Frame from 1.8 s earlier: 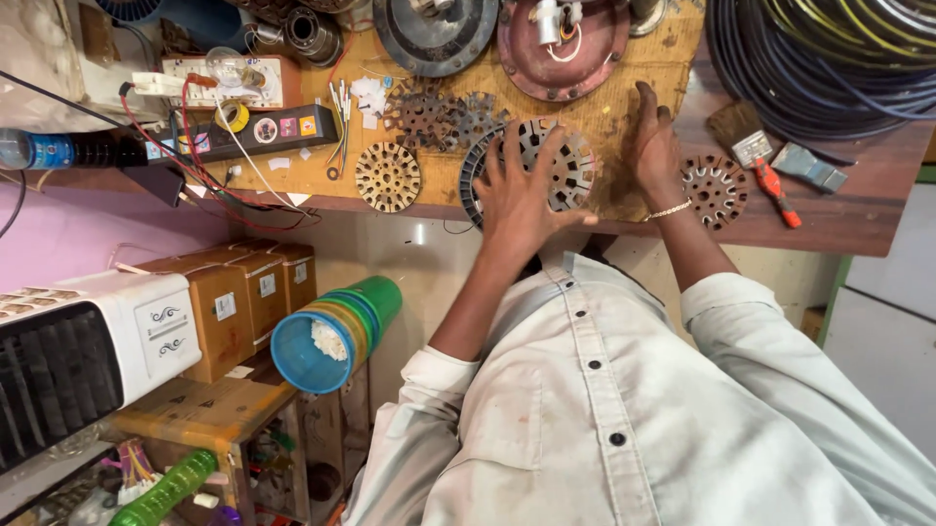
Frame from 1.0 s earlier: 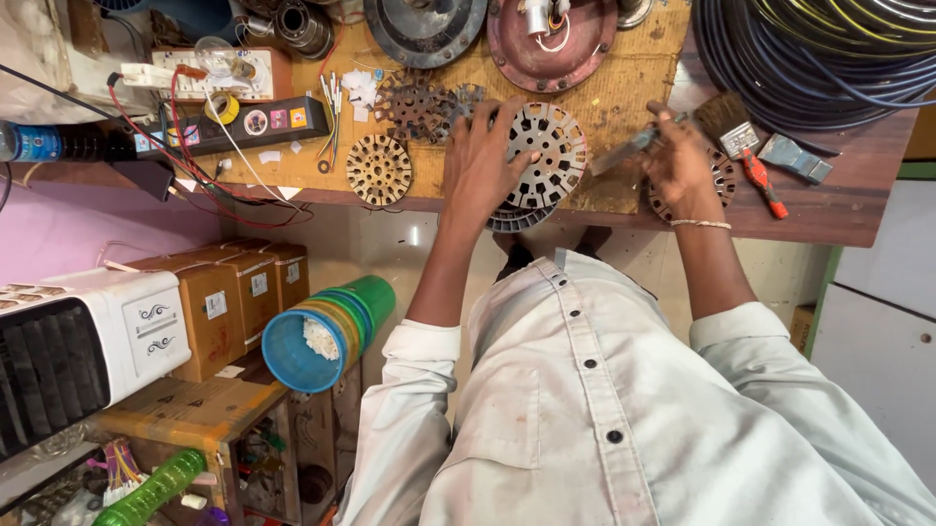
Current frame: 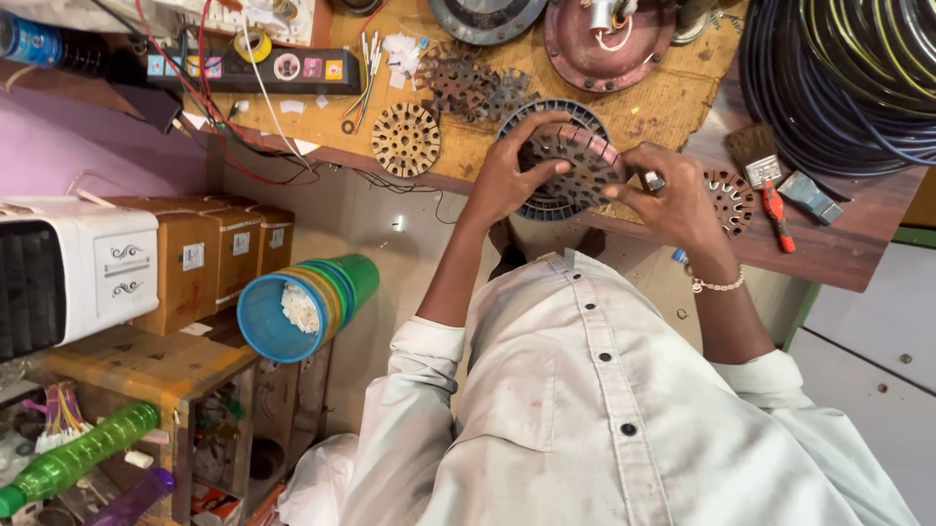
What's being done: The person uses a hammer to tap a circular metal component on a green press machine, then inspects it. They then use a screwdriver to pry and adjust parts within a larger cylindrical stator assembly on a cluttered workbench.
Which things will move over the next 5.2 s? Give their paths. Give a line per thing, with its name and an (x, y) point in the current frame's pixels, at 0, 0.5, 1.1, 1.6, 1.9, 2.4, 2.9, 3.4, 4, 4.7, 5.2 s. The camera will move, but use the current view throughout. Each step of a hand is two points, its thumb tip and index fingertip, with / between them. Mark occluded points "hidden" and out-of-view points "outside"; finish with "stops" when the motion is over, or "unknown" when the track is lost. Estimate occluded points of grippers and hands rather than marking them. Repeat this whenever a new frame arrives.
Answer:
slotted metal stator core with pink edge: (570, 165) (556, 156) (566, 149) (563, 151) (562, 154) (555, 164) (536, 191) hidden hidden hidden (507, 106)
flat steel scraper: (651, 180) (744, 158) (657, 160) (730, 142) (660, 147) (694, 67) stops
long yellow-handled screwdriver: hidden hidden hidden hidden hidden hidden hidden hidden hidden (261, 428) (389, 335)
left hand: (570, 172)/(563, 118) (557, 168)/(549, 139) (560, 170)/(552, 138) (561, 171)/(550, 137) (561, 179)/(551, 137) (580, 175)/(560, 127) (570, 188)/(534, 147) (402, 307)/(397, 295) (236, 440)/(234, 440) (280, 430)/(281, 418) (416, 408)/(407, 382)
right hand: (609, 186)/(620, 161) (762, 132)/(734, 136) (695, 208)/(666, 154) (695, 164)/(718, 158) (687, 169)/(732, 117) (669, 166)/(678, 138) (693, 192)/(682, 178) (563, 314)/(557, 305) (416, 360)/(415, 355) (388, 405)/(388, 397) (417, 393)/(411, 365)

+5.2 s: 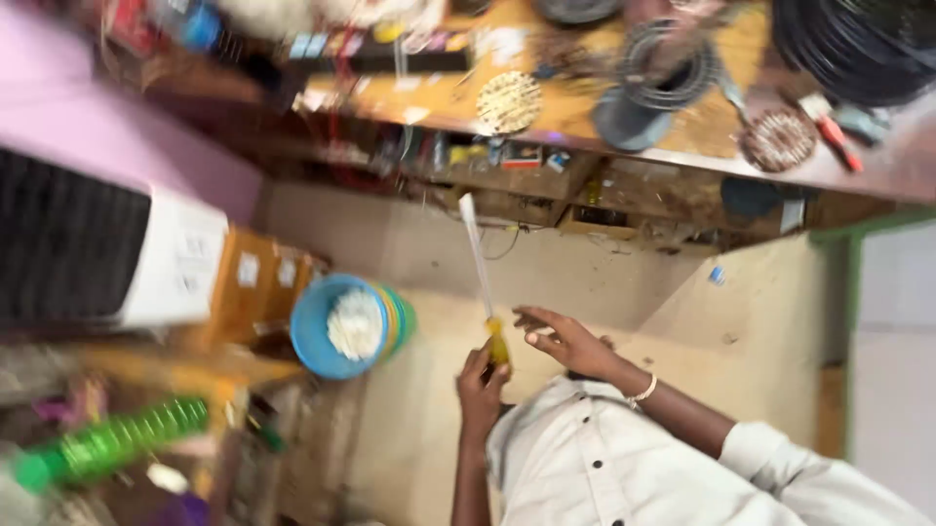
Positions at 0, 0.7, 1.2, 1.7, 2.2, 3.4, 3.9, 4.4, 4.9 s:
slotted metal stator core with pink edge: (677, 51) (805, 26) (789, 31) (766, 35) (768, 39) (759, 33) (771, 48) (771, 36) (792, 39)
long yellow-handled screwdriver: (486, 289) (827, 178) (817, 142) (821, 139) (817, 150) (814, 150) (814, 106) (791, 93) (775, 90)
left hand: (506, 365)/(497, 339) (771, 68)/(771, 24) (778, 44)/(791, 6) (773, 47)/(773, 4) (769, 50)/(781, 5) (768, 42)/(771, 6) (768, 74)/(806, 15) (764, 51)/outside (768, 50)/outside
right hand: (527, 334)/(518, 310) (840, 242)/(825, 222) (840, 197)/(812, 186) (853, 196)/(825, 186) (863, 198)/(823, 187) (862, 185)/(810, 200) (853, 144)/(802, 145) (818, 134)/(767, 134) (782, 144)/(734, 148)

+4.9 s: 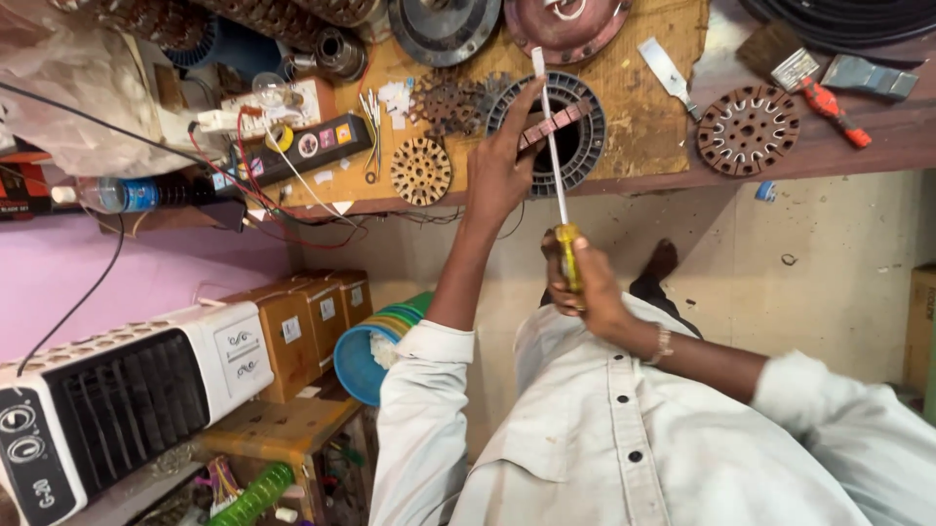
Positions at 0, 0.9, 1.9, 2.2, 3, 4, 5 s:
slotted metal stator core with pink edge: (553, 126) (557, 108) (564, 131) (557, 125) (556, 120) (557, 120) (561, 107)
long yellow-handled screwdriver: (559, 183) (551, 156) (546, 167) (546, 167) (521, 168) (538, 169) (556, 175)
left hand: (535, 146)/(532, 80) (529, 136)/(544, 84) (530, 147)/(544, 81) (556, 150)/(549, 94) (568, 119)/(523, 77) (569, 131)/(524, 129) (556, 125)/(519, 107)
right hand: (583, 239)/(548, 249) (586, 211)/(560, 201) (548, 225)/(521, 209) (560, 214)/(527, 204) (516, 216)/(491, 205) (548, 220)/(517, 219) (562, 236)/(545, 235)

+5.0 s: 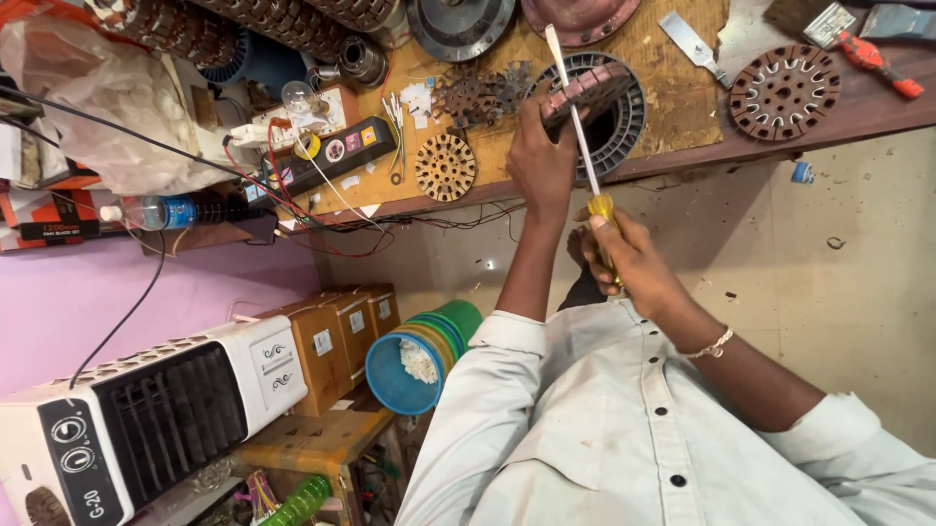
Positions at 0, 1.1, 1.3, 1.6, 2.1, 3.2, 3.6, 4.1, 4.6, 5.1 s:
slotted metal stator core with pink edge: (586, 95) (579, 110) (583, 108) (590, 105) (592, 106) (589, 103) (590, 114) (581, 119) stops
long yellow-handled screwdriver: (586, 161) (680, 249) (753, 245) (791, 222) (791, 206) (783, 205) (723, 214) (691, 216) (671, 216) (663, 223)
left hand: (582, 114)/(544, 98) (574, 122)/(546, 88) (571, 119)/(552, 95) (569, 123)/(561, 100) (577, 120)/(566, 102) (584, 102)/(574, 88) (594, 121)/(588, 100) (588, 124)/(579, 109) (584, 127)/(578, 106) (589, 133)/(579, 112)
right hand: (596, 221)/(578, 222) (703, 309)/(684, 312) (759, 316)/(733, 313) (780, 290)/(755, 284) (775, 269)/(756, 264) (765, 267)/(751, 262) (743, 287)/(726, 267) (712, 293)/(722, 243) (699, 299)/(704, 252) (686, 299)/(694, 254)

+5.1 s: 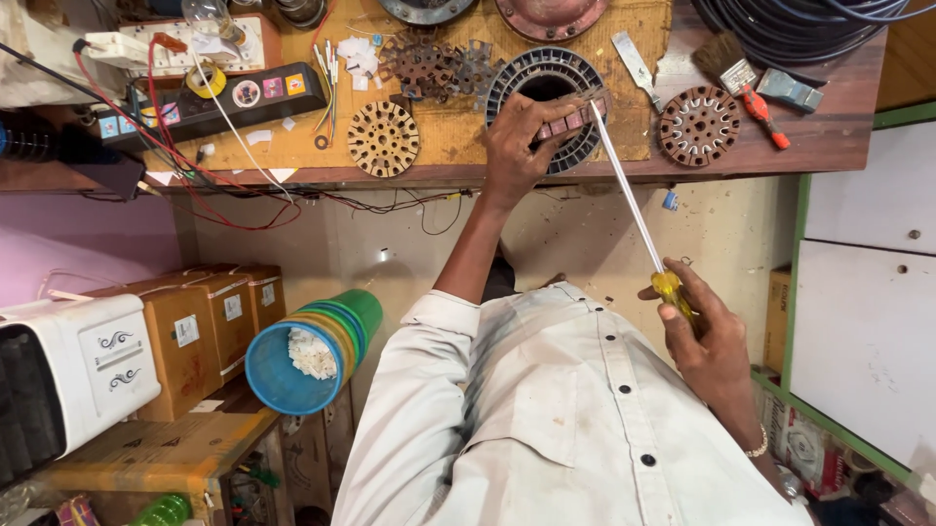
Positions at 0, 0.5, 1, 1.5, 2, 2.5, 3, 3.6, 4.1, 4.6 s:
long yellow-handled screwdriver: (643, 229) (641, 238) (655, 259) (677, 270) (636, 263) (652, 253) (645, 269) (650, 273) (653, 272) (646, 281)
left hand: (575, 130)/(572, 107) (574, 134)/(565, 116) (570, 141)/(564, 124) (572, 155)/(578, 146) (563, 141)/(560, 120) (553, 144)/(558, 130) (552, 146)/(557, 133) (556, 146)/(560, 131) (563, 146)/(558, 128) (543, 148)/(561, 132)
right hand: (662, 304)/(668, 261) (659, 316)/(671, 270) (678, 342)/(690, 284) (712, 349)/(719, 296) (678, 343)/(675, 299) (693, 333)/(691, 290) (688, 347)/(688, 307) (697, 355)/(690, 319) (697, 352)/(694, 315) (691, 359)/(687, 327)

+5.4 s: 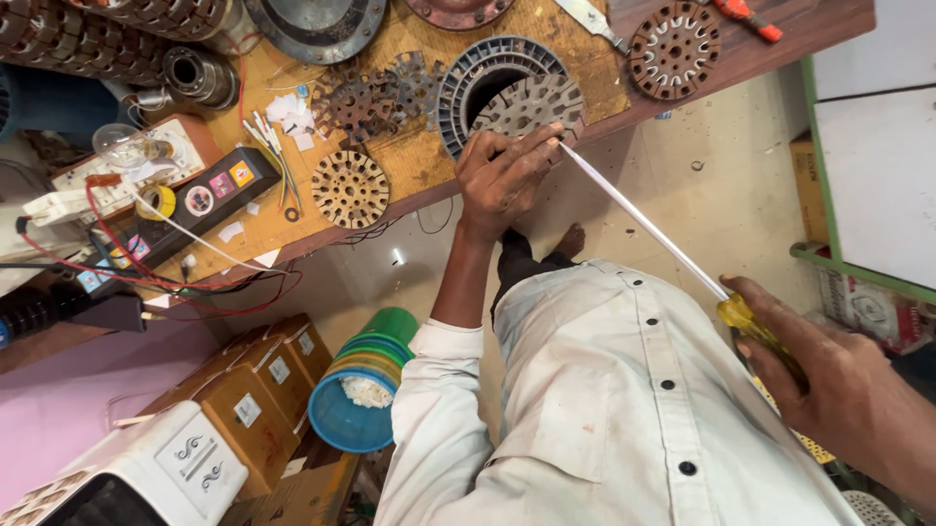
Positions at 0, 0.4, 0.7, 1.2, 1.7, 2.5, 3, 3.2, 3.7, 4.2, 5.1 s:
slotted metal stator core with pink edge: (529, 117) (521, 114) (523, 101) (532, 100) (530, 89) (525, 95) (538, 96) (538, 89) (486, 111) (490, 134) (528, 92)
long yellow-handled screwdriver: (684, 264) (689, 271) (834, 197) (807, 171) (750, 149) (664, 142) (668, 169) (674, 167) (701, 115) (623, 116) (656, 161)
left hand: (545, 154)/(552, 144) (519, 128)/(503, 115) (524, 113)/(499, 76) (536, 103)/(524, 86) (520, 108)/(500, 81) (517, 94)/(499, 76) (532, 113)/(515, 89) (531, 101)/(507, 76) (423, 137)/(436, 127) (432, 169)/(439, 144) (530, 123)/(495, 96)
right hand: (740, 352)/(738, 280) (774, 344)/(764, 289) (860, 293)/(857, 261) (824, 257)/(823, 215) (804, 214)/(783, 177) (733, 180)/(716, 145) (738, 204)/(708, 171) (748, 199)/(715, 172) (734, 157)/(716, 143) (645, 139)/(644, 115) (722, 200)/(700, 166)

